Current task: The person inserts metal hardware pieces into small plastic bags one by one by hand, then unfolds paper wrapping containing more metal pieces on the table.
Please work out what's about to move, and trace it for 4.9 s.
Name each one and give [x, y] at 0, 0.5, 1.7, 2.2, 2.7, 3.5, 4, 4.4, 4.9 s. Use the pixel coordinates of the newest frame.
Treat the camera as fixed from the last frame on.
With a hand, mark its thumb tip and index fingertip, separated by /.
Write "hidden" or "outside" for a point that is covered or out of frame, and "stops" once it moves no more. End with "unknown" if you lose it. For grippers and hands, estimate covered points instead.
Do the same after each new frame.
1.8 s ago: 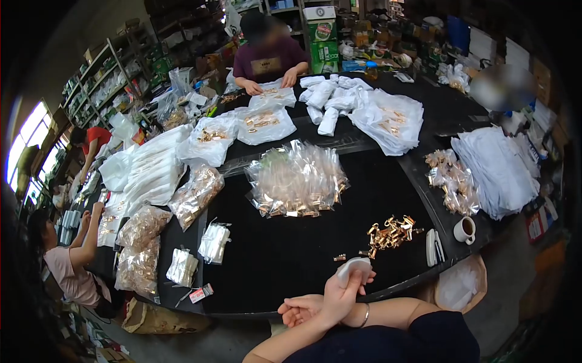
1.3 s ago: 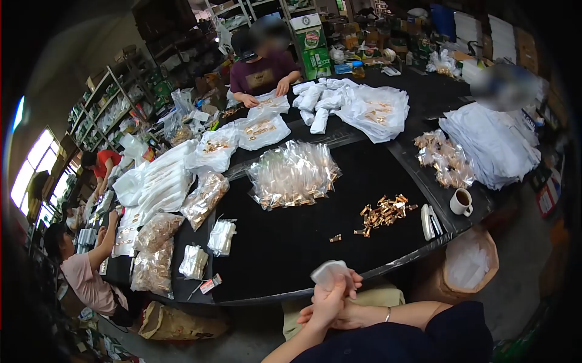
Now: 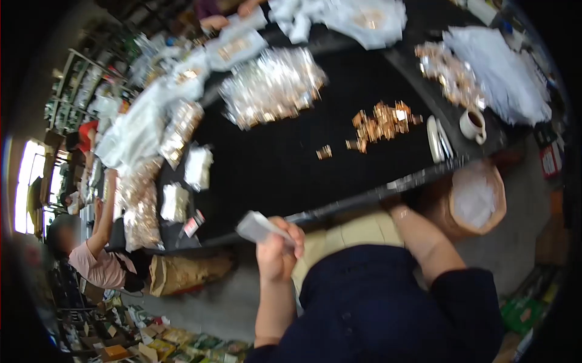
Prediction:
stack of small clear plastic bags: [261, 230] [253, 190] [241, 158] [245, 159] [228, 170] [240, 162] [244, 160] [240, 161] [241, 164]
gold metal clasp: hidden hidden [302, 140] [255, 133] [243, 132] hidden hidden hidden hidden
small clear plastic bag: hidden hidden [265, 147] [265, 149] [239, 128] hidden hidden hidden hidden
gold metal clasp: hidden hidden hidden hidden hidden [262, 134] [254, 146] [249, 138] [263, 138]
left hand: [273, 234]/[283, 225] [260, 183]/[265, 179] [262, 148]/[261, 150] [263, 150]/[265, 150] [242, 155]/[245, 153] [258, 150]/[259, 151] stops
right hand: [373, 186]/[373, 174] [384, 234]/[379, 221] [306, 139]/[304, 130] [259, 129]/[254, 122] [247, 118]/[241, 116] [268, 132]/[262, 125] [257, 147]/[250, 141] [253, 145]/[246, 136] [269, 145]/[266, 131]

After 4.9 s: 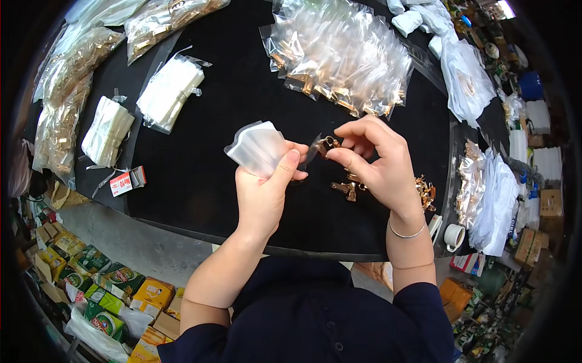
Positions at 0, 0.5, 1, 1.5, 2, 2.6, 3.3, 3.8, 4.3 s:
stack of small clear plastic bags: [258, 150] [266, 151] [253, 152] [268, 153] [269, 151] [271, 156] [277, 151] [276, 154] [265, 144]
gold metal clasp: [326, 144] [335, 146] [324, 154] [333, 159] [325, 162] hidden hidden hidden hidden
small clear plastic bag: [312, 152] [309, 153] [303, 150] [320, 158] [334, 145] hidden hidden hidden hidden
gold metal clasp: hidden hidden hidden hidden hidden [346, 146] [325, 157] [318, 172] [314, 95]
small clear plastic bag: hidden hidden hidden hidden hidden [326, 165] [315, 167] [316, 172] [315, 83]
left hand: [296, 149]/[296, 144] [301, 156]/[298, 148] [302, 158]/[297, 153] [314, 167]/[310, 160] [304, 158]/[304, 144] [318, 165]/[311, 164] [321, 172]/[314, 159] [312, 167]/[310, 149] [289, 147]/[295, 140]
right hand: [329, 162]/[339, 138] [321, 152]/[327, 144] [332, 148]/[336, 141] [350, 163]/[349, 149] [353, 147]/[350, 136] [351, 156]/[354, 142] [338, 161]/[350, 152] [328, 170]/[332, 160] [341, 82]/[341, 76]

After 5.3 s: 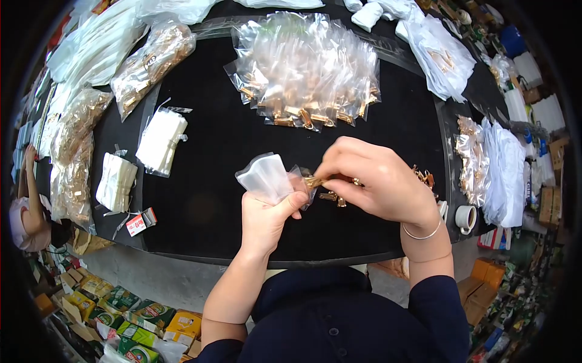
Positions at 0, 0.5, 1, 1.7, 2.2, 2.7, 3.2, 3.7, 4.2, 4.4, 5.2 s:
stack of small clear plastic bags: [266, 179] [269, 177] [266, 177] [284, 181] [288, 184] [288, 185] [284, 184] [280, 181] [259, 186] stops
gold metal clasp: [313, 181] [305, 179] [315, 193] [364, 168] [370, 108] hidden hidden hidden hidden hidden hidden
small clear plastic bag: [302, 185] [306, 186] [312, 193] [366, 157] [372, 108] hidden hidden hidden hidden hidden hidden
gold metal clasp: hidden hidden hidden hidden hidden hidden hidden hidden [328, 182] [328, 180] [341, 167]
left hand: [307, 191]/[300, 182] [304, 186]/[301, 179] [303, 192]/[300, 176] [289, 182]/[301, 175] [288, 185]/[306, 182] [293, 186]/[308, 182] [287, 180]/[306, 181] [296, 180]/[304, 179] [303, 188]/[292, 188] [299, 187]/[287, 186] [298, 187]/[294, 183]
right hand: [333, 181]/[329, 171] [313, 183]/[306, 166] [317, 184]/[314, 173] [366, 163]/[373, 157] [381, 139]/[383, 130] [376, 131]/[386, 118] [341, 161]/[348, 147] [349, 202]/[356, 180] [338, 193]/[339, 178] [347, 183]/[348, 171] [345, 169]/[348, 162]

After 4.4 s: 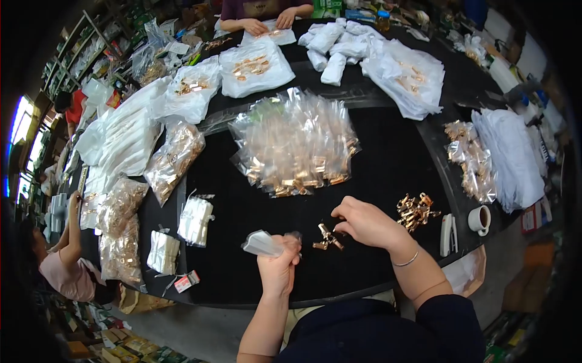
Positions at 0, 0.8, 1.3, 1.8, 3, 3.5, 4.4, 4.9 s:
gold metal clasp: [324, 230] [328, 218] [326, 210] [279, 239] hidden hidden hidden hidden
gold metal clasp: hidden hidden hidden hidden [310, 228] [284, 240] hidden hidden
gold metal clasp: hidden [319, 245] [319, 245] [319, 245] [319, 245] [319, 245] [307, 223] [291, 236]
left hand: [295, 240]/[288, 241] [296, 240]/[293, 238] [301, 244]/[291, 237] [289, 243]/[288, 236] [289, 240]/[288, 237] [289, 239]/[291, 229] [296, 241]/[294, 238] [292, 242]/[293, 230]
right hand: [339, 229]/[339, 219] [331, 219]/[332, 212] [330, 208]/[334, 200] [289, 237]/[288, 233] [310, 224]/[311, 219] [297, 239]/[292, 233] [305, 235]/[303, 226] [299, 240]/[295, 232]

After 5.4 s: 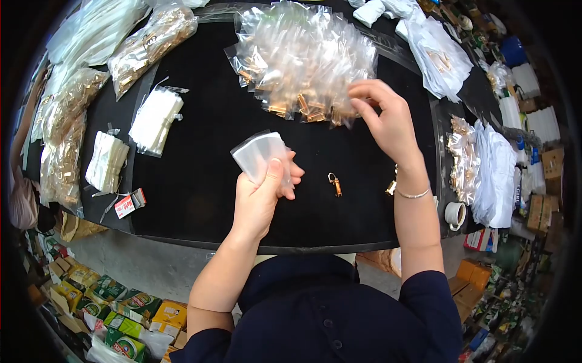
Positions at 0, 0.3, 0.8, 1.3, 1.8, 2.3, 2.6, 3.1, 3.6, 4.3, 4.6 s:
stack of small clear plastic bags: [261, 157] [252, 159] [261, 160] [246, 156] [250, 159] [253, 160] [257, 161] [332, 151] [342, 128] [330, 119] [339, 128]
gold metal clasp: [335, 184] [331, 181] [303, 159] [307, 133] hidden hidden hidden hidden hidden hidden hidden
small clear plastic bag: hidden [303, 165] [300, 173] [306, 125] hidden hidden hidden hidden hidden hidden hidden
gold metal clasp: hidden hidden hidden hidden hidden hidden hidden hidden hidden [399, 153] [396, 136]
small clear plastic bag: hidden hidden hidden hidden hidden hidden hidden [358, 164] [359, 150] [362, 130] [369, 142]
left hand: [283, 157]/[290, 154] [293, 163]/[291, 163] [301, 174]/[294, 165] [270, 155]/[278, 149] [260, 152]/[276, 151] [264, 152]/[277, 152] [272, 156]/[281, 152] [359, 161]/[355, 159] [357, 144]/[353, 138] [365, 134]/[359, 134] [371, 147]/[363, 145]
right hand: [366, 109]/[373, 104] [340, 181]/[345, 174] [311, 162]/[316, 150] [319, 124]/[318, 113] [295, 144]/[278, 124] [269, 111]/[260, 78] [405, 149]/[406, 135] [414, 167]/[418, 160] [377, 135]/[376, 128] [404, 157]/[406, 150] [403, 145]/[406, 142]

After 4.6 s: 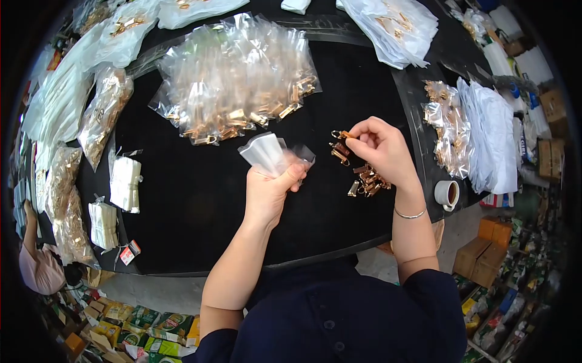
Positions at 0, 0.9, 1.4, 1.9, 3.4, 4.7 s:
stack of small clear plastic bags: [266, 154] [273, 156] [265, 151] [268, 159] [246, 150] [270, 156]
gold metal clasp: [342, 135] [304, 160] [315, 104] hidden hidden hidden
small clear plastic bag: [302, 158] [303, 163] [318, 95] hidden hidden hidden
gold metal clasp: [341, 148] [341, 148] [341, 148] [333, 141] [305, 135] hidden
small clear plastic bag: hidden hidden hidden [307, 165] [307, 127] hidden
gold metal clasp: [340, 157] [340, 157] [340, 157] [340, 157] [340, 157] [318, 138]
left hand: [303, 164]/[298, 161] [303, 163]/[303, 156] [290, 152]/[290, 146] [302, 163]/[300, 162] [275, 147]/[275, 140] [304, 167]/[301, 159]
right hand: [352, 144]/[355, 139] [305, 169]/[302, 157] [330, 94]/[325, 90] [342, 148]/[342, 140] [320, 113]/[322, 112] [319, 144]/[323, 135]

